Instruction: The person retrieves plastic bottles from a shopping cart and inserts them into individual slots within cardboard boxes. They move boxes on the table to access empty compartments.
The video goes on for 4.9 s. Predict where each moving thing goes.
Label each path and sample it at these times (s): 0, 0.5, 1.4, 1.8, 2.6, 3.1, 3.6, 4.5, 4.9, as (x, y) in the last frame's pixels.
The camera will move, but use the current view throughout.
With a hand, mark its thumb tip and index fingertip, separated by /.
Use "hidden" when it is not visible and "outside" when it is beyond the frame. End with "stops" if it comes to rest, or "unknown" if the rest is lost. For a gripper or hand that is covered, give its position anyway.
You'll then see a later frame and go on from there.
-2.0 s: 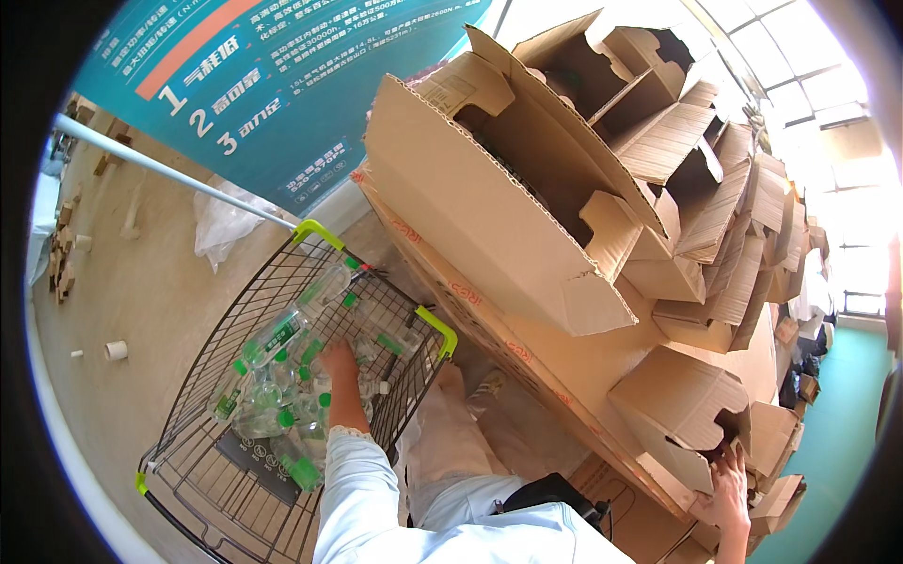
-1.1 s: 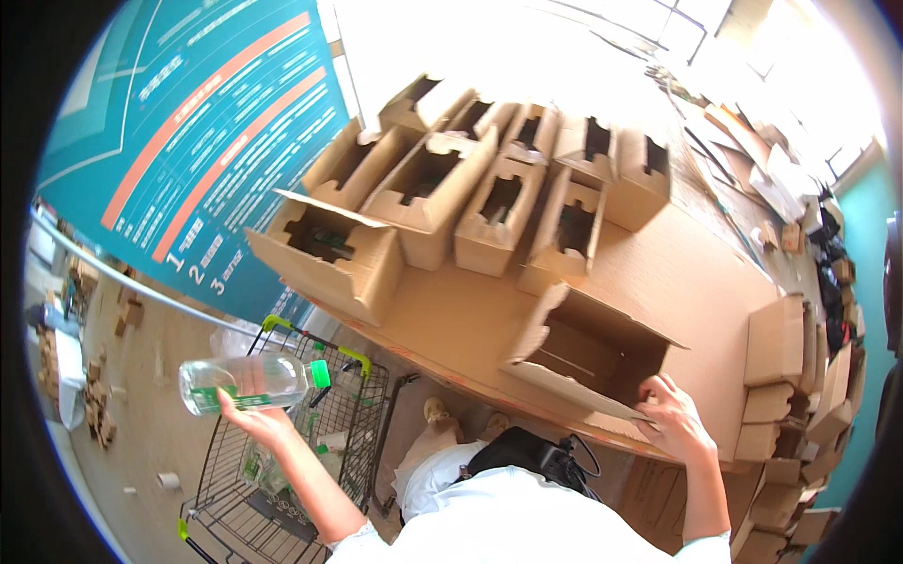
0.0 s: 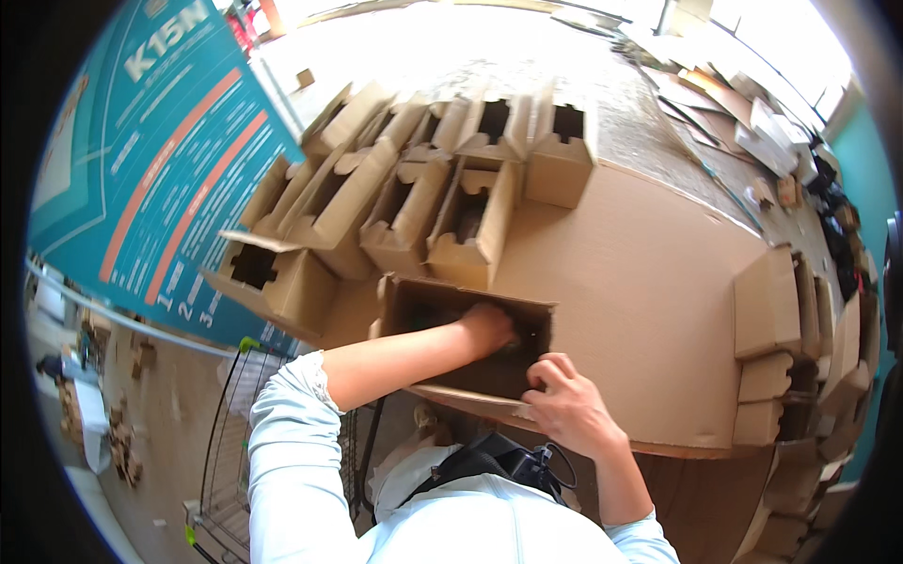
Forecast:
brown cardboard box with creased flaps: (463, 345) (466, 336) (496, 343) (483, 340) (482, 334) (470, 346) (483, 337) (471, 336) (478, 335)
clear bottle with green cap and label: (325, 390) (325, 390) (353, 406) (319, 412) (343, 244) (479, 359) (488, 360) (472, 339) hidden
left hand: (495, 341)/(487, 340) (258, 381)/(258, 378) (353, 397)/(340, 414) (314, 407)/(309, 417) (359, 338)/(369, 231) (454, 378)/(479, 344) (422, 363)/(421, 309) (430, 367)/(430, 328) (427, 331)/(430, 286)
right hand: (533, 413)/(532, 407) (581, 397)/(582, 382) (590, 412)/(597, 394) (588, 413)/(593, 393) (547, 400)/(555, 400) (521, 401)/(531, 399) (537, 396)/(559, 351) (529, 379)/(540, 348) (524, 347)/(536, 293)

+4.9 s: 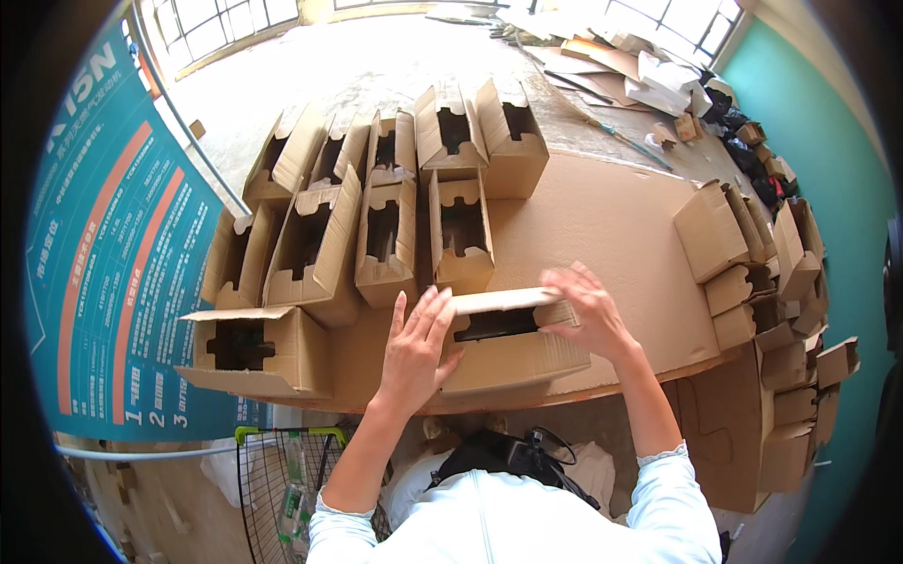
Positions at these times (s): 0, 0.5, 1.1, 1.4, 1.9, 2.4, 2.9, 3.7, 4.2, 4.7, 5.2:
brown cardboard box with creased flaps: (511, 338) (503, 344) (540, 264) (532, 219) (529, 226) (527, 226) (524, 217) stops
wide brown cardboard box: (713, 231) (713, 231) (713, 231) (713, 231) (708, 230) (693, 243) (548, 360) (465, 343) (478, 348) (449, 355) (437, 358)
clear bottle with green cap and label: hidden hidden hidden hidden hidden hidden hidden (302, 509) (307, 512) (285, 521) (446, 368)
left hand: (456, 354)/(450, 311) (447, 405)/(482, 327) (572, 319)/(541, 276) (549, 255)/(510, 227) (538, 252)/(497, 221) (550, 258)/(501, 224) (498, 440)/(460, 371) (310, 512)/(297, 501) (303, 508)/(296, 506) (300, 536)/(280, 520) (421, 406)/(405, 360)
right hand: (545, 335)/(544, 284) (543, 386)/(540, 331) (568, 252)/(542, 220) (554, 239)/(546, 207) (711, 242)/(726, 228) (711, 265)/(716, 257) (612, 404)/(609, 401) (556, 367)/(528, 343) (567, 366)/(559, 357) (526, 385)/(526, 368) (510, 394)/(512, 386)

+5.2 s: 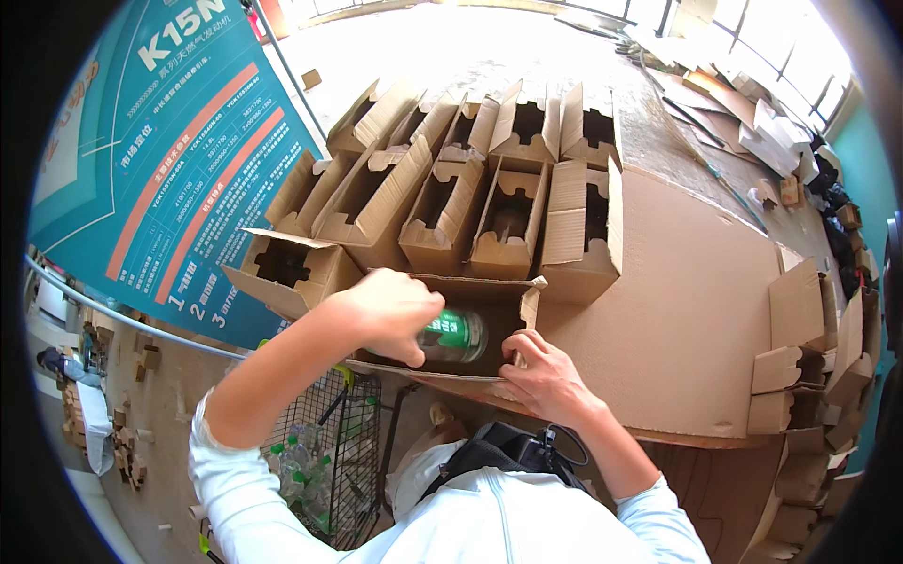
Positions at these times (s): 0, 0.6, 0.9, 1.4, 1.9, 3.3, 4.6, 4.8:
wide brown cardboard box: (449, 327) (447, 318) (457, 311) (476, 315) (475, 312) (450, 307) (456, 312) (457, 316)
clear bottle with green cap and label: (444, 334) (481, 318) (374, 315) hidden hidden hidden hidden hidden
clear bottle with green cap: hidden hidden hidden (349, 484) (351, 488) (442, 336) hidden hidden
left hand: (409, 360)/(414, 315) (458, 314)/(457, 313) (300, 323)/(309, 302) (365, 491)/(352, 489) (369, 487)/(346, 489) (451, 349)/(461, 334) (406, 356)/(441, 272) (396, 350)/(438, 274)
right hand: (501, 385)/(506, 378) (500, 381)/(501, 375) (525, 362)/(526, 354) (544, 354)/(550, 341) (542, 363)/(544, 351) (488, 367)/(496, 348) (495, 370)/(488, 293) (495, 372)/(490, 296)

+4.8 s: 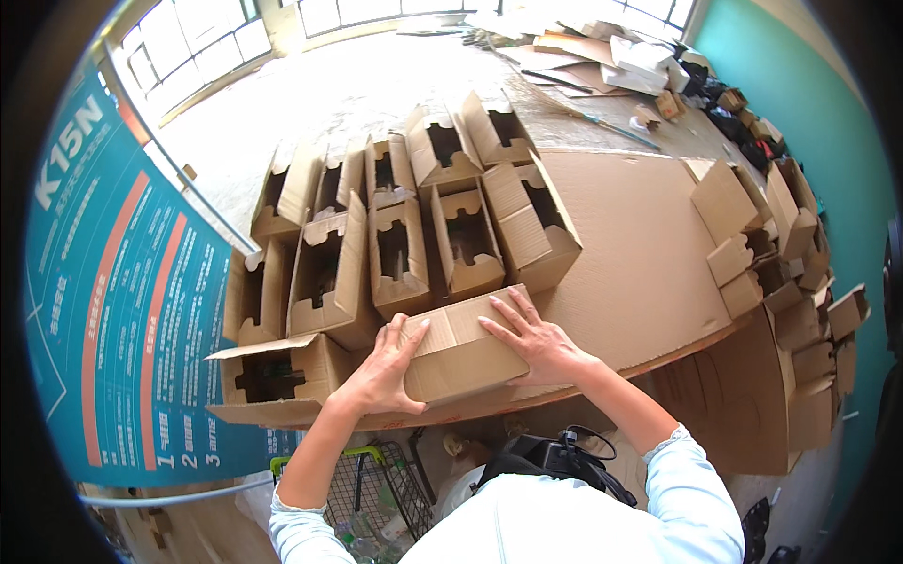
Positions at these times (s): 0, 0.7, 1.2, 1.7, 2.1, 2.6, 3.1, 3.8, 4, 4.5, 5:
wide brown cardboard box: (463, 350) (612, 291) (559, 163) (518, 150) (557, 143) stops
small brown cardboard box: (752, 289) (752, 289) (752, 289) (752, 289) (754, 290) (752, 301) (691, 311) (482, 373) (494, 357) (507, 333) (531, 328)
clear bottle with green cap and label: (391, 487) (391, 487) (391, 487) (391, 487) (391, 487) (391, 487) (391, 487) (391, 487) (391, 487) (391, 487) (413, 475)
left hand: (421, 408)/(427, 320) (608, 350)/(588, 289) (575, 179)/(534, 157) (528, 158)/(486, 135) (609, 249)/(594, 218) (606, 354)/(608, 324) (606, 347)/(606, 321) (469, 410)/(470, 392) (490, 408)/(486, 409) (375, 509)/(366, 502) (418, 494)/(394, 484)
right hand: (515, 381)/(482, 318) (646, 297)/(632, 260) (622, 275)/(636, 230) (754, 328)/(768, 309) (743, 298)/(751, 290) (737, 311)/(745, 302) (703, 364)/(698, 357) (545, 375)/(524, 377) (574, 366)/(553, 352) (577, 334)/(571, 332) (588, 344)/(573, 337)

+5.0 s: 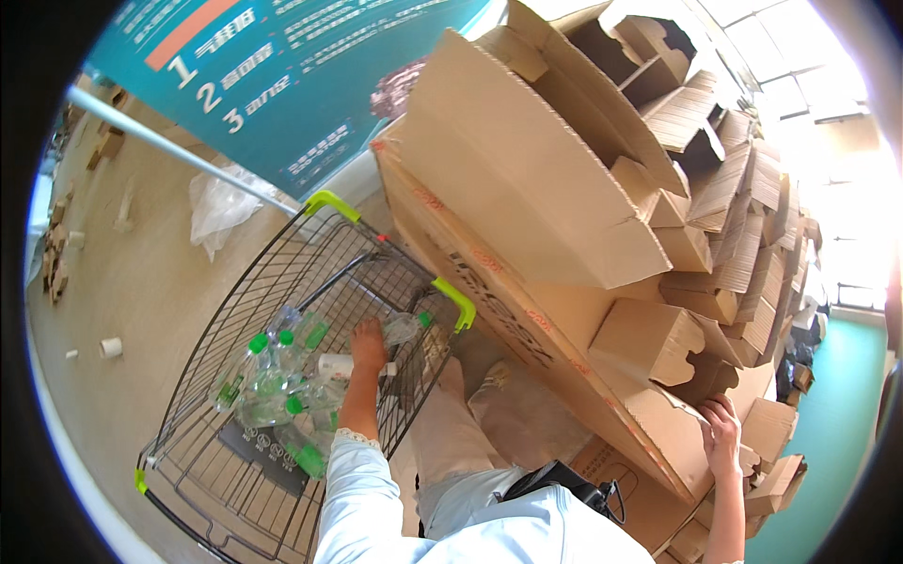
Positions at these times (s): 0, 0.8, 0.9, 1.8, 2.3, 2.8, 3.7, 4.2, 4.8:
small brown cardboard box: (666, 360) (656, 368) (659, 365) (659, 353) (656, 346) (657, 351) (669, 367) (691, 395) (671, 383)
clear bottle with green cap and label: (398, 330) (401, 416) (749, 468) (632, 351) hidden hidden (653, 375) stops
clear bottle with green cap and label: (258, 378) hidden hidden hidden hidden (259, 378) (363, 409) (642, 417) (658, 311)
left hand: (383, 349)/(374, 320) (424, 426)/(352, 301) (690, 489)/(732, 352) (627, 336)/(620, 331) (285, 370)/(277, 356) (276, 410)/(277, 376) (332, 471)/(261, 373) (620, 427)/(672, 371) (653, 331)/(672, 281)
right hand: (703, 425)/(701, 410) (674, 429)/(675, 423) (673, 424)/(674, 420) (664, 408)/(666, 405) (694, 404)/(696, 399) (698, 407)/(699, 399) (671, 426)/(674, 419) (680, 437)/(703, 419) (663, 423)/(674, 412)

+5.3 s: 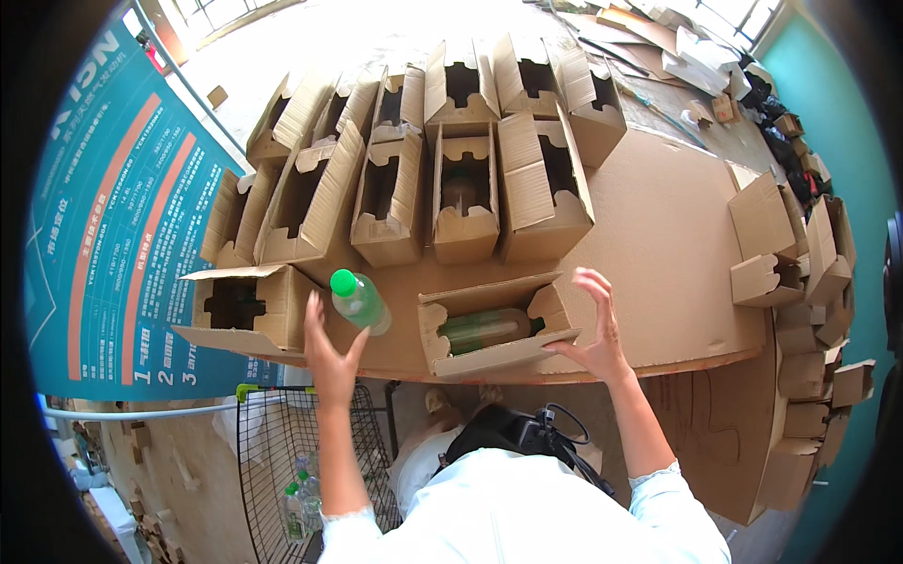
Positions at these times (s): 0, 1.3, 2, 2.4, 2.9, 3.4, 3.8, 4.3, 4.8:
small brown cardboard box: (497, 324) (530, 330) (600, 188) (597, 188) (606, 182) stops
narrow brown cardboard box: (766, 281) (766, 281) (766, 281) (772, 280) (716, 304) (480, 344) (505, 303) (504, 310) (515, 323)
clear bottle with green cap and label: (361, 302) (361, 302) (361, 302) (361, 302) (361, 302) (361, 302) (355, 304) (312, 311) (548, 327)
left hand: (368, 338)/(327, 308) (496, 378)/(513, 328) (597, 234)/(580, 199) (594, 218)/(576, 183) (605, 283)/(608, 236) (438, 389)/(417, 343) (382, 312)/(341, 286) (347, 311)/(307, 280) (522, 352)/(527, 295)
right hand: (544, 347)/(572, 278) (554, 352)/(606, 323) (620, 229)/(614, 215) (753, 272)/(766, 268) (698, 348)/(699, 355) (564, 388)/(563, 386) (570, 364)/(562, 340) (554, 375)/(560, 365) (579, 362)/(578, 358)

